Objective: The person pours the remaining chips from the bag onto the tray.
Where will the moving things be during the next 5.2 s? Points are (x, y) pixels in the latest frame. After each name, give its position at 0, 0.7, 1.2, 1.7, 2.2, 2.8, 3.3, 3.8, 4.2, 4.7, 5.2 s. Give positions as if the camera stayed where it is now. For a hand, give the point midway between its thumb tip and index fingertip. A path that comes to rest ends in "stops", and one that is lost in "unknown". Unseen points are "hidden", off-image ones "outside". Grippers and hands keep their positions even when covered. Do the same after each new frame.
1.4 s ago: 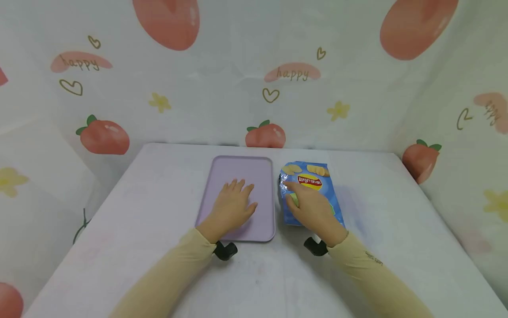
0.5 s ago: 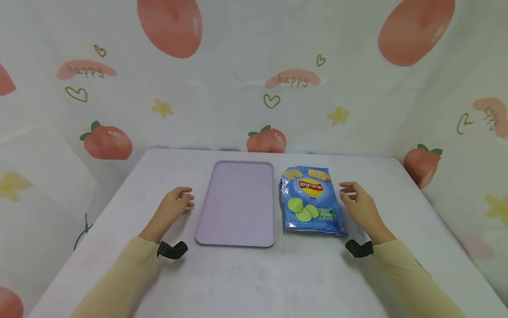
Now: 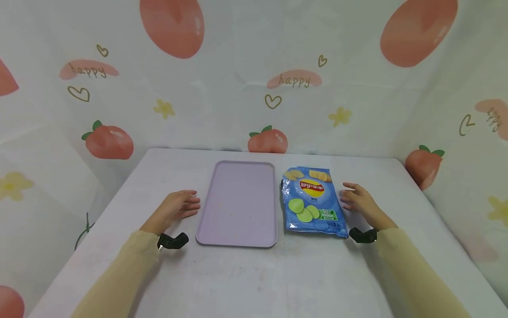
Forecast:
left hand: (190, 195) (201, 196) stops
right hand: (342, 187) (335, 191) (332, 193) (332, 194) (331, 196) (331, 195) (329, 194) (330, 194) stops

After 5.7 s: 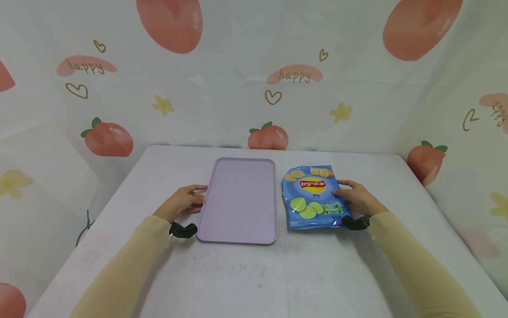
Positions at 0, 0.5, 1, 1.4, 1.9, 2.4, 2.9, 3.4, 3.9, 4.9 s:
blue Lay's chip bag: (314, 197) (314, 197) (313, 197) (314, 196) (316, 195) (315, 192) (311, 192) (306, 190) (301, 191) (286, 192)
right hand: (335, 188) (333, 188) (332, 189) (333, 188) (335, 186) (335, 184) (331, 182) (327, 180) (323, 181) (309, 181)

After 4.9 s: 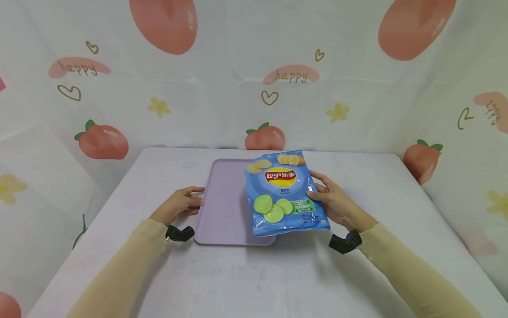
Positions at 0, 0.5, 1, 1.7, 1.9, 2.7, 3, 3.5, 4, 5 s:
blue Lay's chip bag: (283, 193) (279, 193) (276, 194) stops

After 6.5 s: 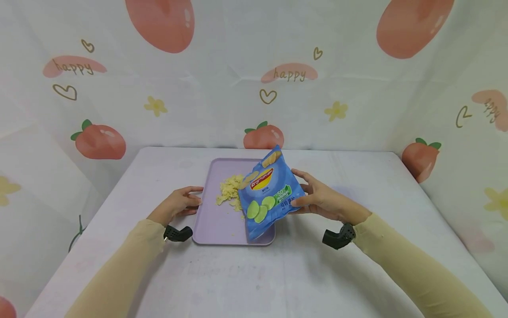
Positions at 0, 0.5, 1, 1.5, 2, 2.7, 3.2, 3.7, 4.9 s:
blue Lay's chip bag: (269, 193) (270, 190) (271, 180) (271, 182) (266, 187) (268, 187) (268, 189) (271, 187) (286, 170)
right hand: (290, 186) (294, 180) (296, 174) (293, 174) (287, 176) (285, 171) (285, 171) (294, 171) (317, 175)

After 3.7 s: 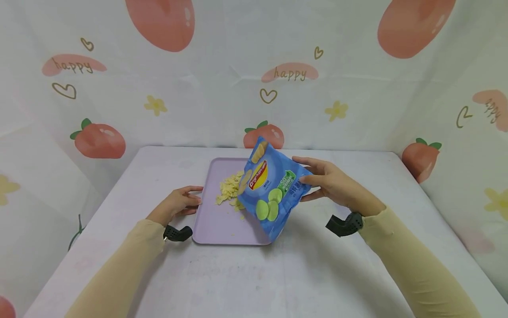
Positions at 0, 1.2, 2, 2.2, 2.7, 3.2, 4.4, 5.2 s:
blue Lay's chip bag: (271, 186) (286, 170) (309, 180) (312, 184) (314, 192) (313, 195) stops
right hand: (294, 171) (318, 175) (337, 189) (340, 193) (342, 198) (342, 204) (342, 210) (342, 211)

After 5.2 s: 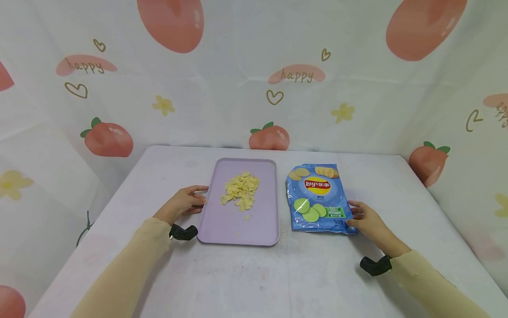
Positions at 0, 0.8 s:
left hand: (204, 195) (186, 166)
right hand: (347, 213) (355, 182)

